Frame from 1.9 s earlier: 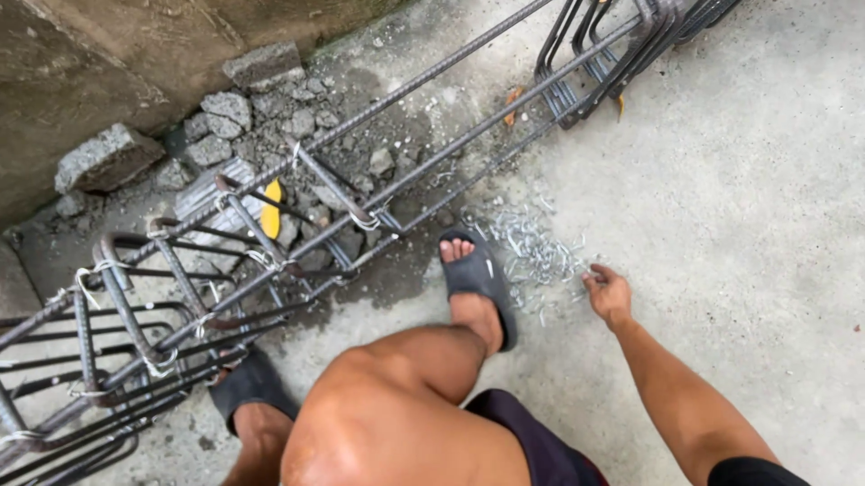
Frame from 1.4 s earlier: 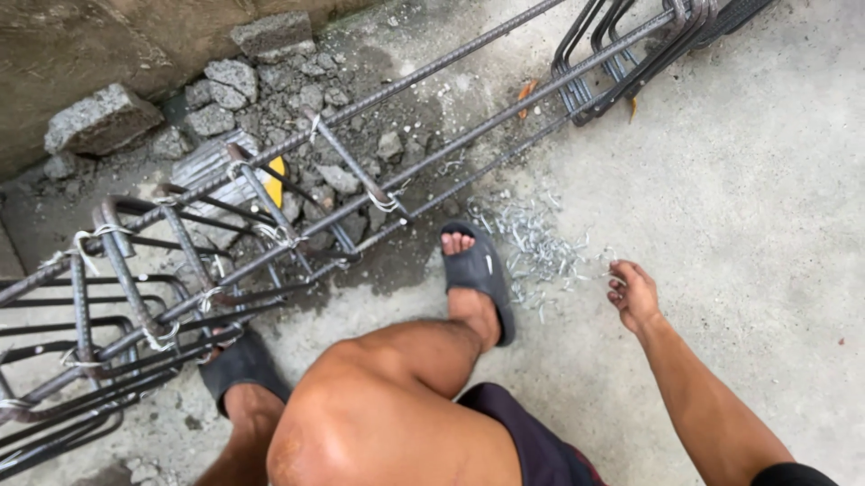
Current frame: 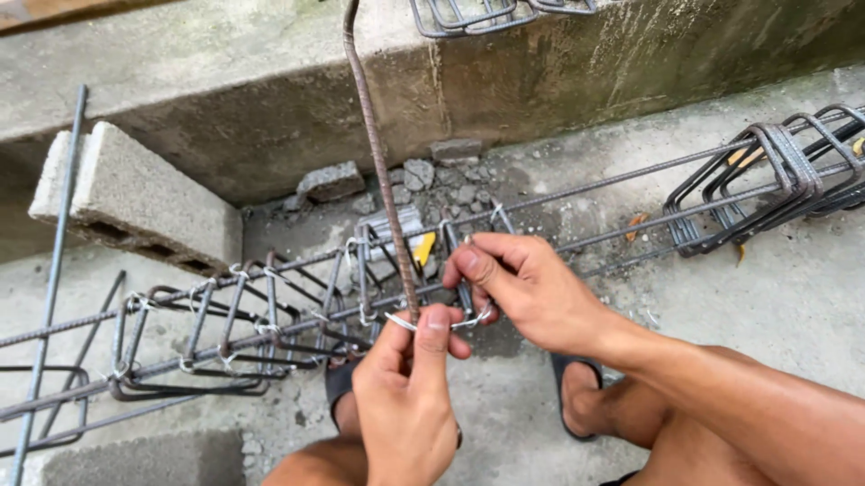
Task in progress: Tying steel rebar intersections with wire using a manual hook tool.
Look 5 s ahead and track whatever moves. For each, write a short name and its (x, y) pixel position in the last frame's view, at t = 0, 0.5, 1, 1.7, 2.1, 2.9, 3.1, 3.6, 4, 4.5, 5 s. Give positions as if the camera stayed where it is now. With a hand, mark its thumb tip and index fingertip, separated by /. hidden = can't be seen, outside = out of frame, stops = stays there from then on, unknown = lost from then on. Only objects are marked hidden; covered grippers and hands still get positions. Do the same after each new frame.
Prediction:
rusty rebar hook tool: (388, 203) (398, 206) (455, 229) (439, 225) (394, 242) (433, 404) (429, 414) (432, 415) (442, 413) (443, 399) (474, 369)
short silver tie wire: (457, 324) (466, 334) (474, 372) (497, 374) (474, 337) (548, 292) (535, 292) (512, 286) stops
left hand: (440, 322)/(462, 319) (443, 332)/(467, 335) (459, 350)/(470, 366) (462, 332)/(478, 350) (441, 332)/(451, 338) (421, 451)/(389, 472) (426, 456)/(386, 472) (436, 447)/(401, 468) (448, 441)/(415, 462) (445, 432)/(425, 445) (476, 398)/(474, 403)
right hand: (462, 259)/(453, 289) (451, 258)/(469, 301) (457, 353)/(483, 369) (486, 352)/(455, 270) (480, 347)/(454, 341) (556, 298)/(546, 301) (547, 284)/(540, 287) (517, 281)/(521, 279) (518, 293)/(517, 277) stops

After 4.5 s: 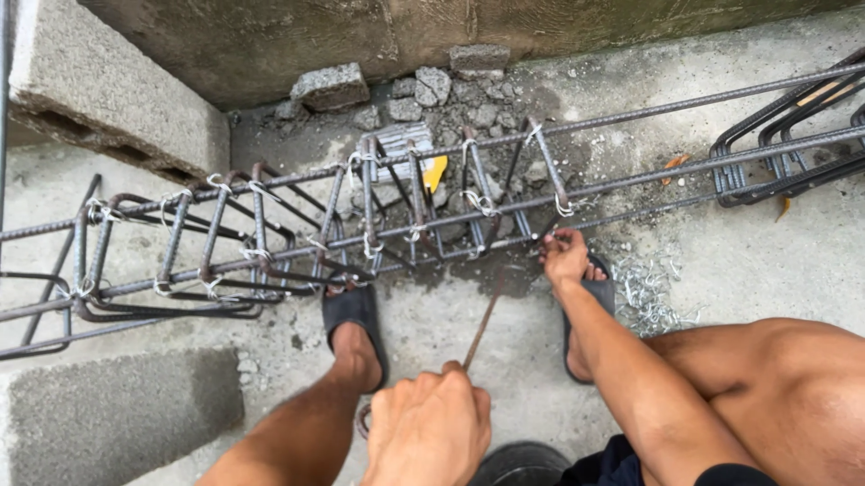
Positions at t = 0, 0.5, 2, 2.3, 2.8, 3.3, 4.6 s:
rusty rebar hook tool: (470, 356) (504, 323) (515, 311) (515, 308) (510, 316) (502, 325) (509, 339)
left hand: (472, 394)/(447, 404) (504, 356)/(499, 359) (528, 345)/(515, 356) (528, 343)/(513, 354) (521, 346)/(504, 355) (505, 344)/(501, 345) (511, 385)/(511, 359)
right hand: (550, 239)/(555, 231) (544, 235)/(551, 226) (538, 235)/(540, 229) (534, 243)/(539, 230) (531, 251)/(536, 245) (534, 245)/(528, 247) (533, 260)/(529, 257)

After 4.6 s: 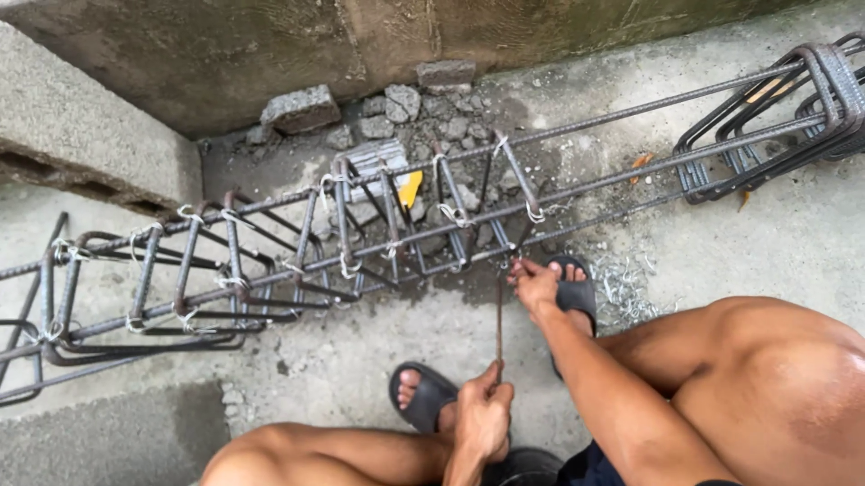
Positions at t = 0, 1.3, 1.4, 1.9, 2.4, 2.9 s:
rusty rebar hook tool: (500, 344) (531, 340) (532, 335) (519, 329) (527, 351) (520, 366)
left hand: (505, 390)/(504, 364) (544, 387)/(539, 376) (548, 383)/(537, 374) (524, 375)/(507, 357) (542, 407)/(510, 364) (494, 399)/(475, 406)

